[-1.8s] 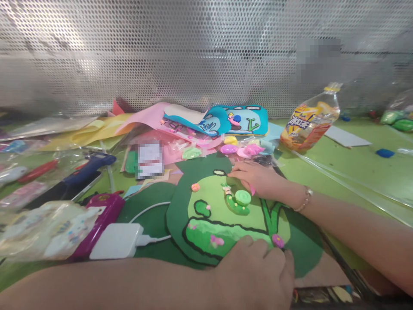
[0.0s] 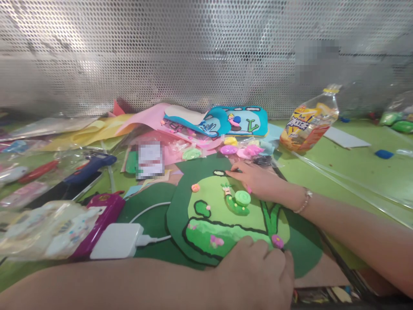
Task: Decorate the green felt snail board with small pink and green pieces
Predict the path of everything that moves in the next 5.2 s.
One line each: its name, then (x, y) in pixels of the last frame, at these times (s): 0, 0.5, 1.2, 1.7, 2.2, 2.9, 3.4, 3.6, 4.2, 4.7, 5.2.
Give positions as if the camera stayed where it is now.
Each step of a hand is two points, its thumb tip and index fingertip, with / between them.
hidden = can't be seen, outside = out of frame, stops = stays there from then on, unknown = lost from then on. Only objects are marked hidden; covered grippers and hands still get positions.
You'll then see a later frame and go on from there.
pink plastic sculpting tool: (250, 189) (251, 190) (252, 190) (252, 189) (256, 185) (277, 208) (278, 213) (279, 214) (285, 164) (270, 160) (267, 163)
left hand: (287, 277)/(289, 253) (291, 283)/(286, 255) (288, 279)/(287, 254) (295, 289)/(290, 253) (276, 245)/(275, 222) (256, 219)/(243, 189) (251, 219)/(247, 190) (252, 218)/(246, 188) (278, 264)/(296, 252) (293, 291)/(291, 275) (293, 302)/(287, 272)
right hand: (243, 180)/(226, 174) (242, 180)/(226, 177) (241, 180)/(228, 178) (241, 177)/(233, 177) (238, 176)/(239, 176) (244, 201)/(243, 202) (246, 206)/(239, 206) (246, 205)/(242, 206) (270, 151)/(263, 171) (244, 159)/(259, 168) (243, 161)/(255, 170)

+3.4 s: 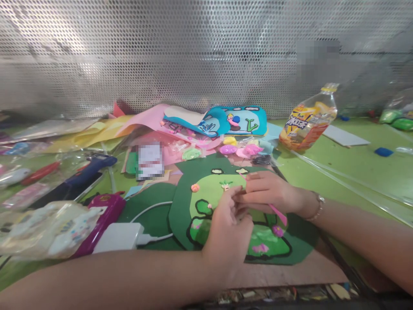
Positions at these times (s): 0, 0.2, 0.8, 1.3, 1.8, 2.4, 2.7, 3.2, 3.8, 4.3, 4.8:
pink plastic sculpting tool: (276, 211) (277, 212) (284, 163) (269, 159) (266, 162) (268, 160) (265, 160) (263, 156) (260, 159) stops
left hand: (250, 218)/(246, 189) (251, 216)/(245, 187) (277, 261)/(295, 250) (292, 289)/(290, 273) (292, 300)/(286, 270) (292, 298)/(285, 272) (295, 295)/(289, 273) outside/(291, 277) outside/(290, 277) stops
right hand: (245, 205)/(238, 205) (245, 203)/(241, 205) (268, 150)/(262, 170) (243, 158)/(258, 167) (242, 160)/(254, 169) (246, 156)/(257, 168) (244, 157)/(253, 166) (248, 152)/(253, 164) (248, 156)/(251, 167) stops

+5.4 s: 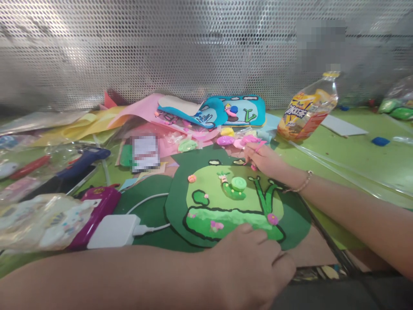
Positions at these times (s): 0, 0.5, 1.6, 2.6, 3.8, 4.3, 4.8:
right hand: (243, 149)/(248, 160) (245, 148)/(251, 160) (242, 151)/(246, 162) (245, 142)/(251, 152) (242, 144)/(248, 159) stops

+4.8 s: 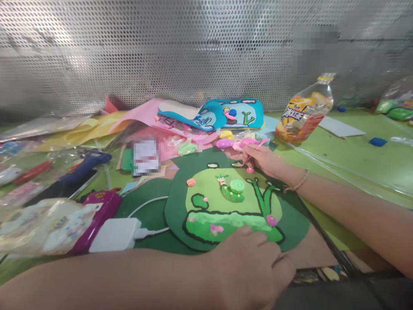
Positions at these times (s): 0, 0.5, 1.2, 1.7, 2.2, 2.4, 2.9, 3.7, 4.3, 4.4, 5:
right hand: (241, 147)/(247, 160) (242, 145)/(247, 160) (239, 152)/(245, 165) (238, 151)/(245, 164) (239, 151)/(244, 165) (239, 150)/(245, 163) (240, 151)/(245, 164) (238, 156)/(242, 167) stops

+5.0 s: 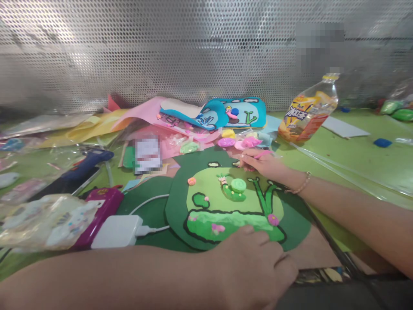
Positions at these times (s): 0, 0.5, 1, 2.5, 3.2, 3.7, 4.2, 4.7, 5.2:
pink plastic sculpting tool: (257, 156) (257, 157) (258, 158) (261, 157) (262, 155) (262, 154) (253, 161) (255, 167) (253, 167)
right hand: (240, 157)/(243, 168) (239, 158)/(243, 169) (239, 159)/(243, 170) (240, 158)/(244, 169) (241, 155)/(245, 166) (242, 151)/(246, 161) (241, 156)/(244, 161) (238, 167)/(240, 168) (238, 167)/(240, 167)

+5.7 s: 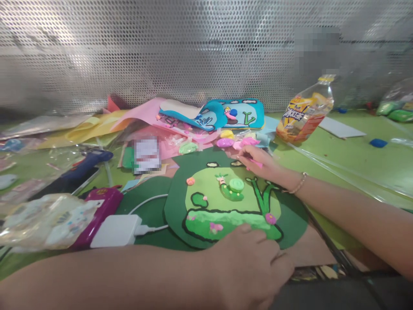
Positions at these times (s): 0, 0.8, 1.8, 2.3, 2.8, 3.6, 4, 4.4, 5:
pink plastic sculpting tool: (253, 161) (283, 218) (293, 223) (275, 148) (266, 150) (263, 152) stops
left hand: (280, 298)/(283, 262) (258, 231)/(260, 216) (274, 224)/(271, 201) (270, 281)/(272, 283) (272, 288)/(269, 275) stops
right hand: (238, 159)/(242, 161) (242, 211)/(244, 219) (249, 230)/(259, 231) (253, 139)/(254, 154) (245, 144)/(256, 159) (243, 150)/(251, 162) stops

